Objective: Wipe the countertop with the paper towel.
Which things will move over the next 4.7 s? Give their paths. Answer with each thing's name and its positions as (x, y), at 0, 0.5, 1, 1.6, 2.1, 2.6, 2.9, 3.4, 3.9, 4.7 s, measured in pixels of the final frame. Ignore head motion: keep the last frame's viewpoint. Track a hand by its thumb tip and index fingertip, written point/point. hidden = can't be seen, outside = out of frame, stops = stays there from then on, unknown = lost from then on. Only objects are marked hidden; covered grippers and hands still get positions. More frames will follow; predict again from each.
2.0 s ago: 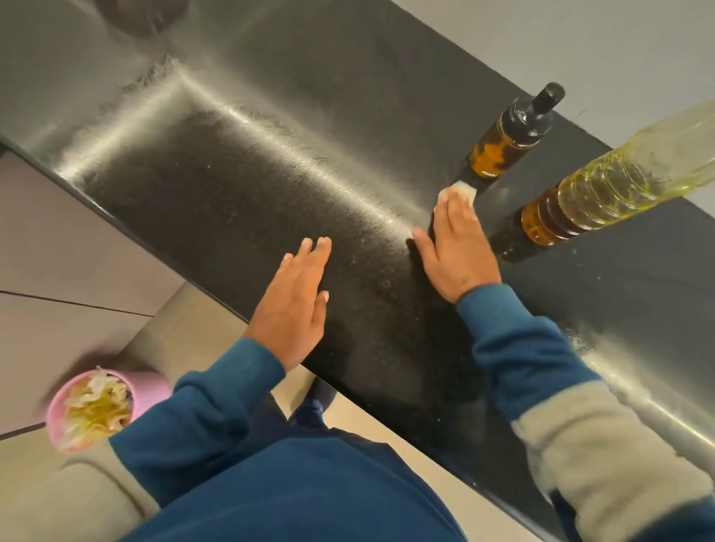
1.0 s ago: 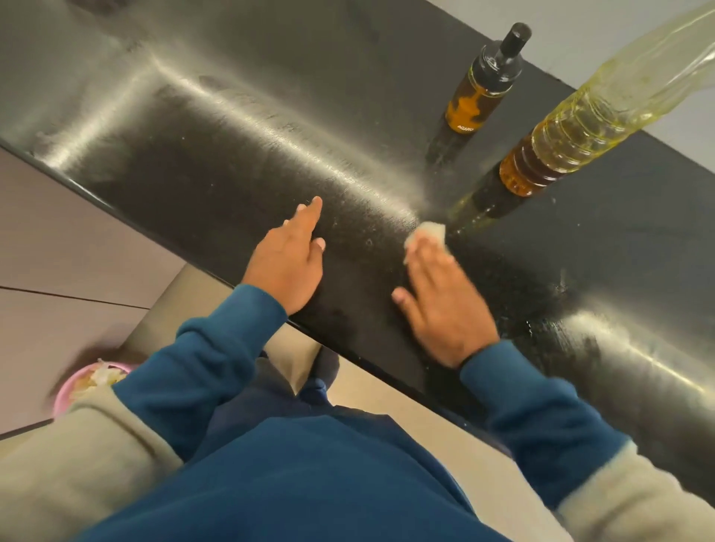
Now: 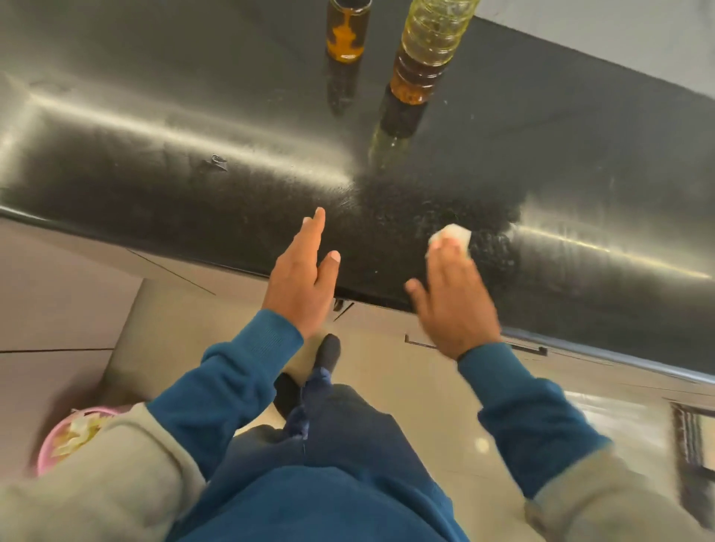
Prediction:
folded oil-stained paper towel: (452, 237) (454, 221) (453, 160) (412, 114) (372, 92) (455, 120) (443, 125) (274, 72) outside (116, 10)
left hand: (330, 251)/(317, 210) (358, 251)/(344, 212) (369, 212)/(349, 179) (361, 190)/(345, 162) (357, 174)/(332, 146) (389, 161)/(377, 136) (386, 164)/(371, 138) (264, 100)/(260, 82) (23, 19)/(25, 2) (117, 36)/(116, 22)
right hand: (412, 280)/(441, 242) (426, 271)/(438, 230) (429, 206)/(440, 169) (380, 158)/(396, 123) (344, 139)/(355, 102) (426, 161)/(438, 129) (387, 157)/(424, 128) (246, 137)/(251, 86) (1, 62)/(23, 33) (100, 86)/(109, 26)

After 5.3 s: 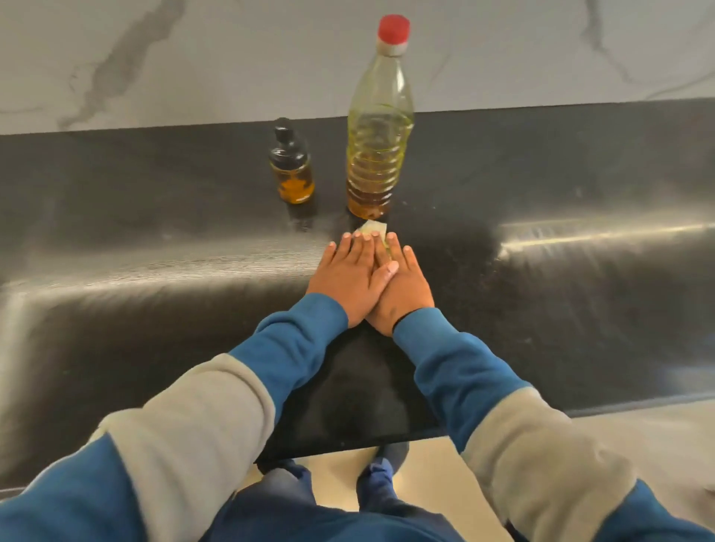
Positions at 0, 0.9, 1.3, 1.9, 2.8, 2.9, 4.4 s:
folded oil-stained paper towel: (373, 230) (497, 287) (347, 256) (49, 284) (20, 370) (83, 342) (448, 309)
left hand: (390, 263)/(369, 233) (514, 339)/(485, 294) (361, 297)/(342, 262) (77, 314)/(58, 289) (66, 393)/(34, 371) (125, 370)/(94, 344) (472, 364)/(440, 316)
right hand: (353, 291)/(363, 237) (465, 351)/(484, 298) (321, 323)/(337, 263) (55, 361)/(43, 295) (60, 439)/(21, 385) (114, 413)/(81, 357) (416, 386)/(436, 320)

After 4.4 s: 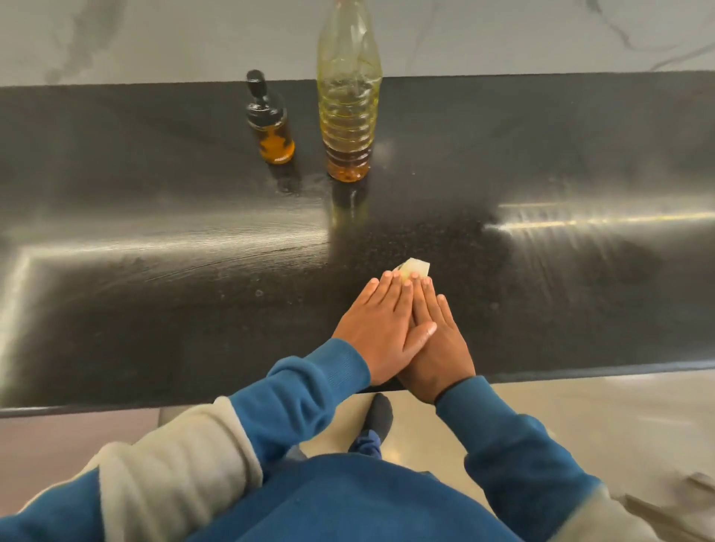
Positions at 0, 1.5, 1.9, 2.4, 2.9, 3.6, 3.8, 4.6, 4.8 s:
folded oil-stained paper towel: (413, 269) outside (31, 334) (244, 282) (416, 261) (379, 333) (316, 334) outside outside
left hand: (429, 320)/(407, 277) outside (43, 374)/(55, 332) (272, 325)/(252, 287) (434, 306)/(413, 268) (406, 401)/(381, 342) (343, 404)/(321, 342) (19, 404)/(21, 359) outside
right hand: (378, 342)/(402, 280) outside (81, 403)/(36, 348) (251, 357)/(240, 295) (395, 330)/(405, 273) (369, 413)/(368, 350) (316, 418)/(309, 352) (29, 432)/outside outside

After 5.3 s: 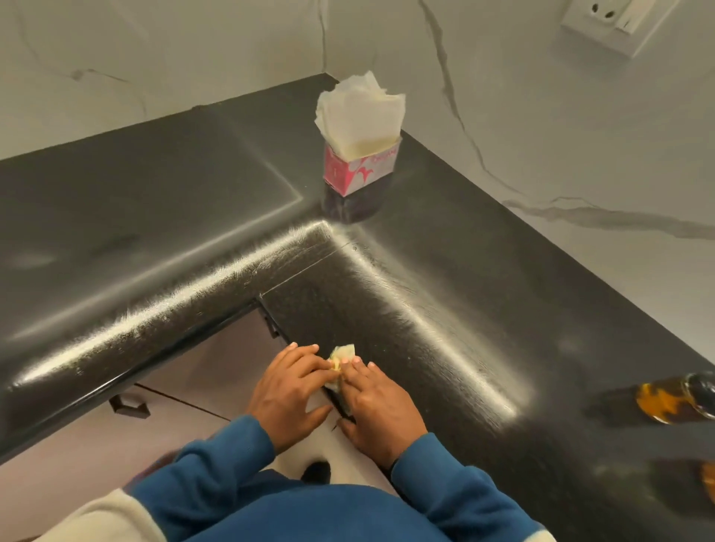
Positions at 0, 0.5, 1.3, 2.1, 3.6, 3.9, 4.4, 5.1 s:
folded oil-stained paper towel: (340, 360) (359, 346) (362, 345) (349, 348) (405, 263) (513, 331) (496, 425) (492, 394)
left hand: (329, 416)/(337, 379) (343, 342)/(343, 339) (349, 331)/(362, 336) (337, 337)/(346, 337) (394, 290)/(410, 268) (499, 362)/(513, 339) (498, 472)/(503, 431) (487, 442)/(495, 401)
right hand: (337, 424)/(337, 379) (377, 343)/(375, 343) (375, 348)/(359, 335) (346, 334)/(343, 329) (394, 298)/(398, 260) (489, 368)/(504, 328) (470, 476)/(479, 419) (470, 440)/(484, 392)

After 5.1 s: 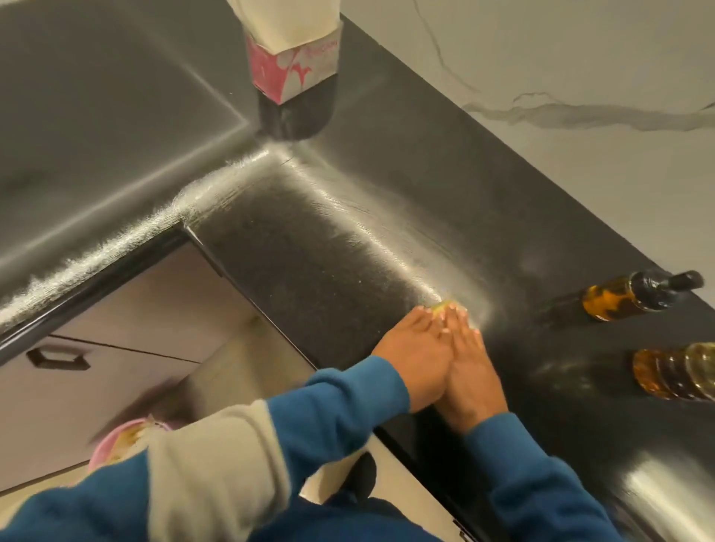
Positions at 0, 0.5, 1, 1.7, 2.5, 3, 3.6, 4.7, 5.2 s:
folded oil-stained paper towel: (445, 310) (382, 225) (275, 203) (295, 158) (362, 207) (350, 336) (436, 276) (504, 471) (580, 367)
left hand: (438, 355)/(447, 316) (282, 323)/(301, 285) (262, 279)/(251, 244) (328, 176)/(318, 163) (396, 233)/(383, 211) (405, 395)/(378, 361) (471, 299)/(456, 273) outside/(538, 494) (599, 401)/(574, 377)
right hand: (423, 355)/(437, 308) (364, 260)/(380, 228) (273, 242)/(279, 202) (296, 204)/(292, 162) (359, 250)/(354, 211) (356, 406)/(344, 347) (418, 319)/(420, 281) outside/(481, 481) (541, 400)/(559, 358)

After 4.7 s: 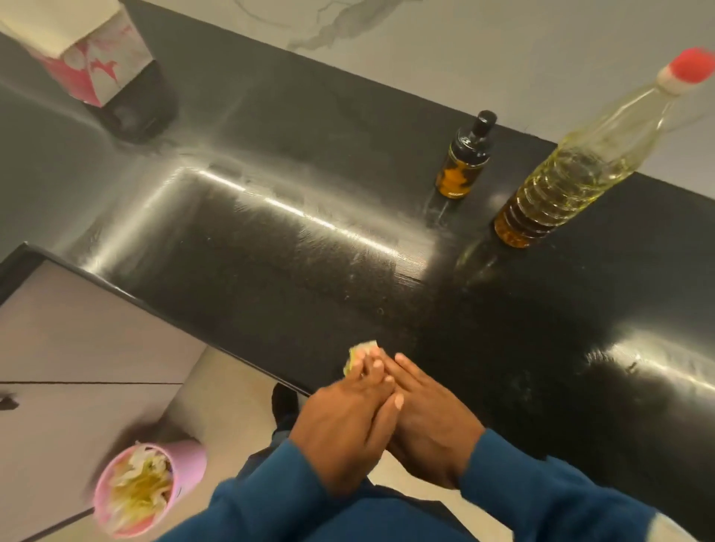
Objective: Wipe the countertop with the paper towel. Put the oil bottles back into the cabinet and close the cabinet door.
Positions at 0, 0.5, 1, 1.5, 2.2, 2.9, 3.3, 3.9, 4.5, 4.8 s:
folded oil-stained paper towel: (360, 354) (429, 242) (435, 352) (470, 328) (124, 521) outside outside hidden hidden hidden
left hand: (399, 396)/(399, 365) (441, 263)/(430, 253) (457, 413)/(449, 388) (470, 351)/(459, 334) (71, 535)/(73, 511) outside outside outside outside (152, 310)/(157, 296)
right hand: (370, 424)/(354, 374) (410, 287)/(418, 243) (446, 406)/(430, 367) (454, 376)/(459, 329) (136, 509)/(104, 523) outside outside outside outside (192, 276)/(187, 288)

